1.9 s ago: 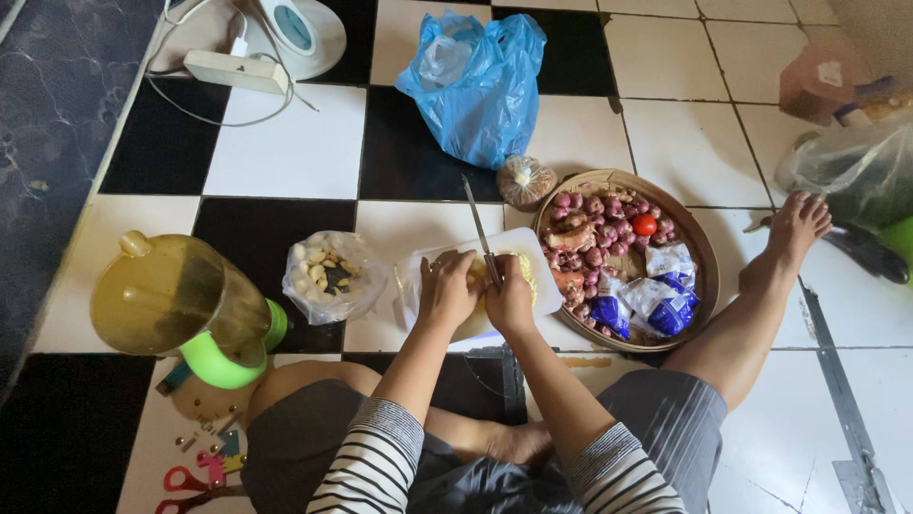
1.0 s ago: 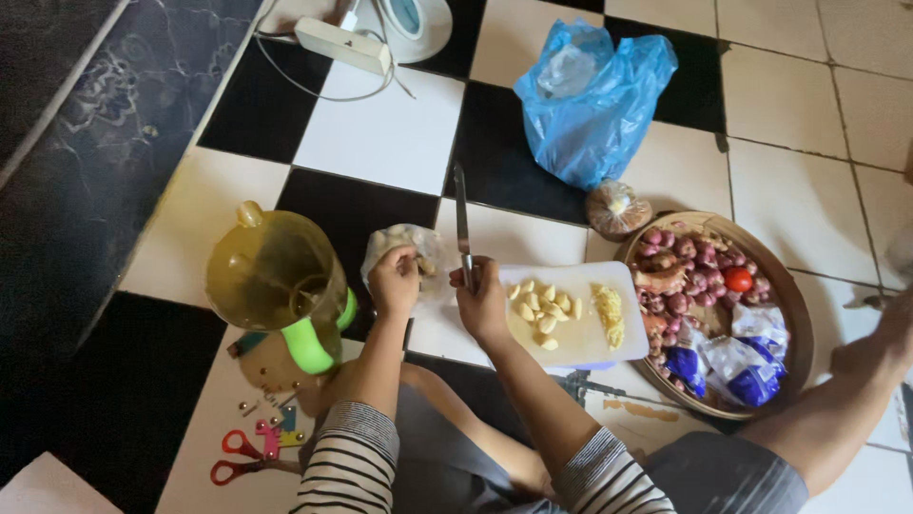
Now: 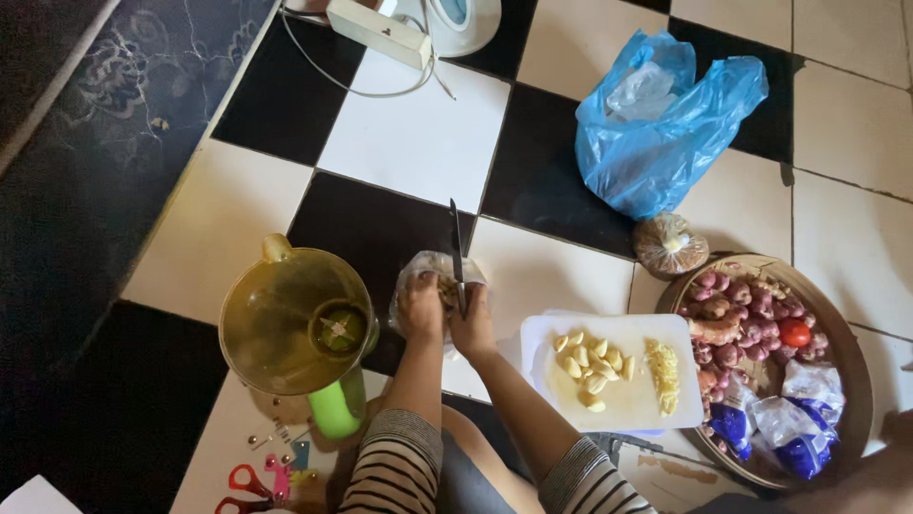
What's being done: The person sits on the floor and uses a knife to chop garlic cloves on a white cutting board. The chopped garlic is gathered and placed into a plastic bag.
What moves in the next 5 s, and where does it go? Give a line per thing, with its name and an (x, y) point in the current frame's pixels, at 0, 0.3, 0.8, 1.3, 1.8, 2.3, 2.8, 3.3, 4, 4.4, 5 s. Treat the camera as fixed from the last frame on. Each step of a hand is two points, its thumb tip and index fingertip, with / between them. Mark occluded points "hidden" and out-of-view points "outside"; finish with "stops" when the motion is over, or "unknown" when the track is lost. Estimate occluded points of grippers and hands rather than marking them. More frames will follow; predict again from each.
kitchen knife: (456, 257) (459, 259) (495, 258) (651, 304) (634, 321) (625, 319) (633, 321) (615, 319) (616, 312) (605, 311) (607, 312)
white cutting board: (612, 371) (612, 371) (612, 371) (612, 371) (612, 371) (612, 371) (629, 380) (617, 366) stops
handful of peeled garlic cloves: (447, 293) (449, 293) (459, 289) (599, 341) (614, 369) (599, 362) hidden hidden (601, 352) stops
left hand: (431, 281)/(434, 278) (434, 285)/(434, 284) (480, 284)/(468, 269) (610, 350)/(606, 327) (612, 387)/(617, 335) (587, 396)/(603, 335) (583, 448)/(633, 359) (552, 420)/(608, 336) (607, 392)/(615, 330) (588, 383)/(601, 338) (582, 369)/(601, 344)
right hand: (455, 304)/(465, 288) (457, 310)/(467, 291) (485, 315)/(496, 284) (642, 360)/(656, 343) (632, 376)/(641, 354) (624, 374)/(632, 349) (634, 380)/(641, 357) (614, 379)/(622, 356) (609, 360)/(620, 344) stops

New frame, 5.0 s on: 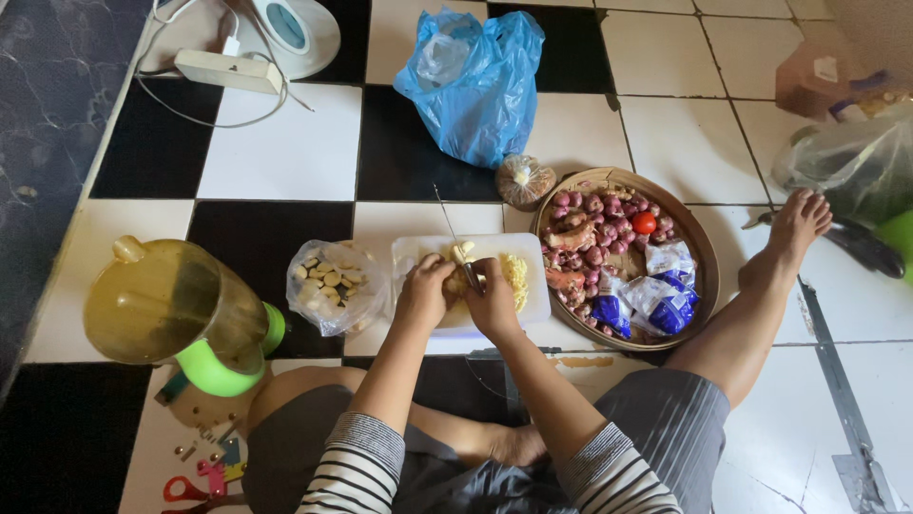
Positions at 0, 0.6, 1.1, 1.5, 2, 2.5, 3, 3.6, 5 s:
kitchen knife: (456, 241) (464, 236) (540, 229) (604, 284) (574, 287) (587, 276) (505, 254) (484, 277) (489, 270)
handful of peeled garlic cloves: (456, 277) (456, 273) (523, 278) (586, 330) (563, 328) (572, 319) (565, 319) stops
left hand: (451, 296)/(458, 269) (454, 288)/(456, 263) (527, 280)/(528, 260) (581, 329)/(585, 315) (567, 305)/(559, 305) (571, 331)/(577, 303) (482, 277)/(484, 257) (443, 324)/(434, 266) (462, 293)/(440, 265)
right hand: (465, 285)/(472, 264) (464, 281)/(473, 262) (533, 283)/(544, 263) (589, 334)/(603, 315) (566, 331)/(576, 318) (582, 328)/(591, 308) (520, 294)/(523, 275) (501, 312)/(501, 294) (495, 320)/(505, 289)

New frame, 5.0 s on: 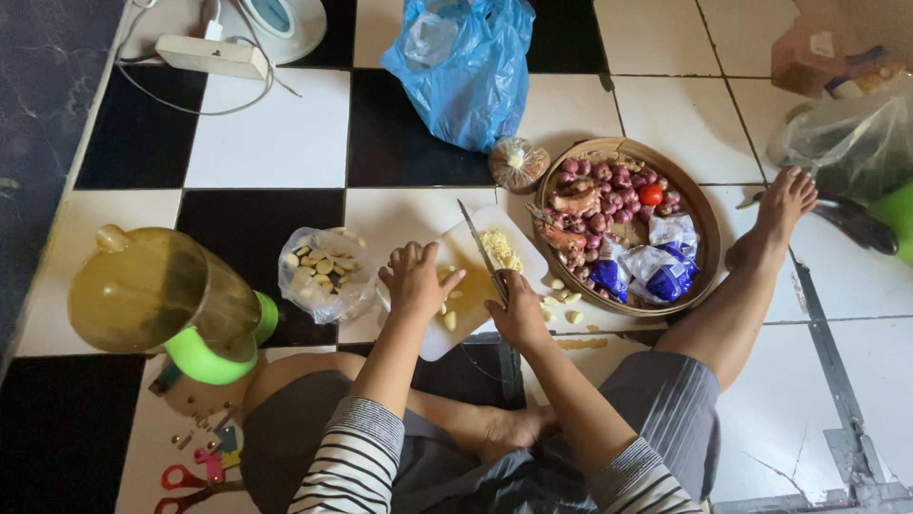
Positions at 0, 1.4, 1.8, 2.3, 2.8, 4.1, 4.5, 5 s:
kitchen knife: (482, 253) (472, 270) (472, 273) (474, 269) (473, 269) (471, 267) (471, 271) (463, 268)
left hand: (455, 276)/(432, 248) (451, 276)/(449, 271) (464, 272)/(465, 273) (461, 273)/(464, 273) (460, 275)/(463, 275) (464, 273)/(463, 268) (459, 272)/(459, 271) (456, 273)/(459, 274)
right hand: (489, 303)/(499, 271) (489, 313)/(492, 294) (493, 312)/(483, 286) (496, 304)/(486, 280) (494, 304)/(483, 279) (489, 305)/(476, 278) (496, 313)/(482, 288) (481, 306)/(470, 281)

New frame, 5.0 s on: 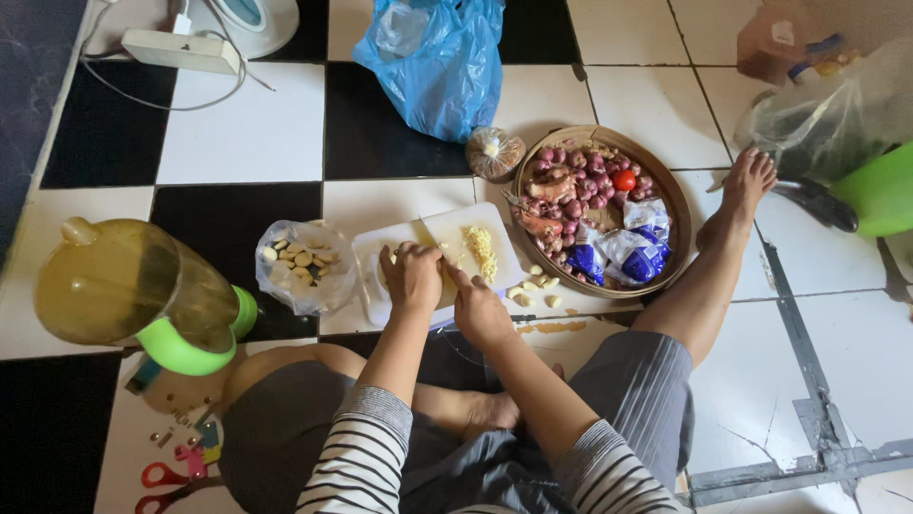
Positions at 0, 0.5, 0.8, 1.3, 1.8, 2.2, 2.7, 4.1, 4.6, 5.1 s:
kitchen knife: (444, 257) (448, 261) (453, 266) (455, 269) (450, 266) (452, 265) (466, 262) (449, 268) stops
left hand: (437, 263)/(439, 263) (435, 261)/(441, 264) (435, 260)/(438, 263) (434, 262)/(438, 262) (433, 261)/(436, 263) (433, 259)/(438, 263) (415, 256)/(416, 247) (432, 262)/(434, 256) stops
right hand: (462, 294)/(451, 269) (467, 298)/(456, 275) (479, 303)/(464, 281) (475, 298)/(460, 275) (475, 300)/(461, 277) (475, 302)/(460, 279) (488, 299)/(475, 274) (473, 305)/(459, 282) stops

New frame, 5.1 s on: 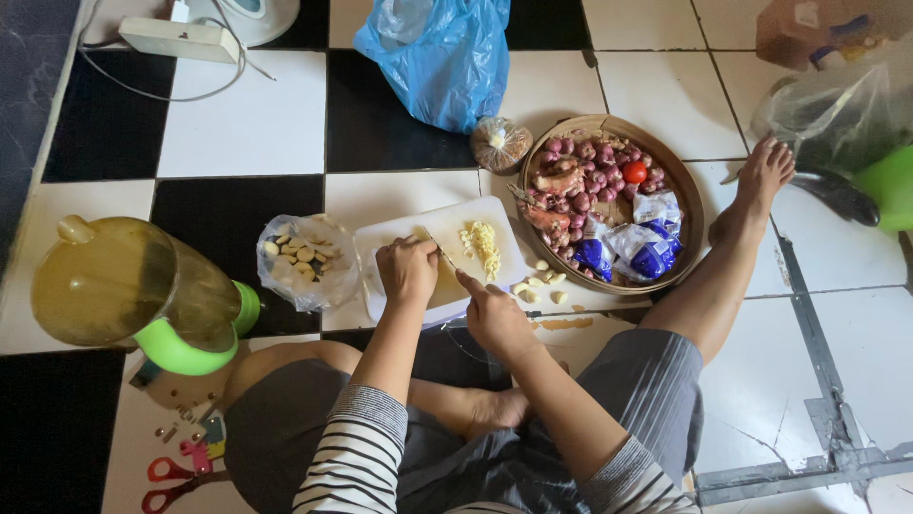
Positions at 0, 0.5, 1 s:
left hand: (432, 254)/(436, 254) (434, 254)/(433, 249) (431, 236)/(433, 225)
right hand: (474, 302)/(458, 276) (482, 291)/(467, 266) (481, 289)/(471, 259)

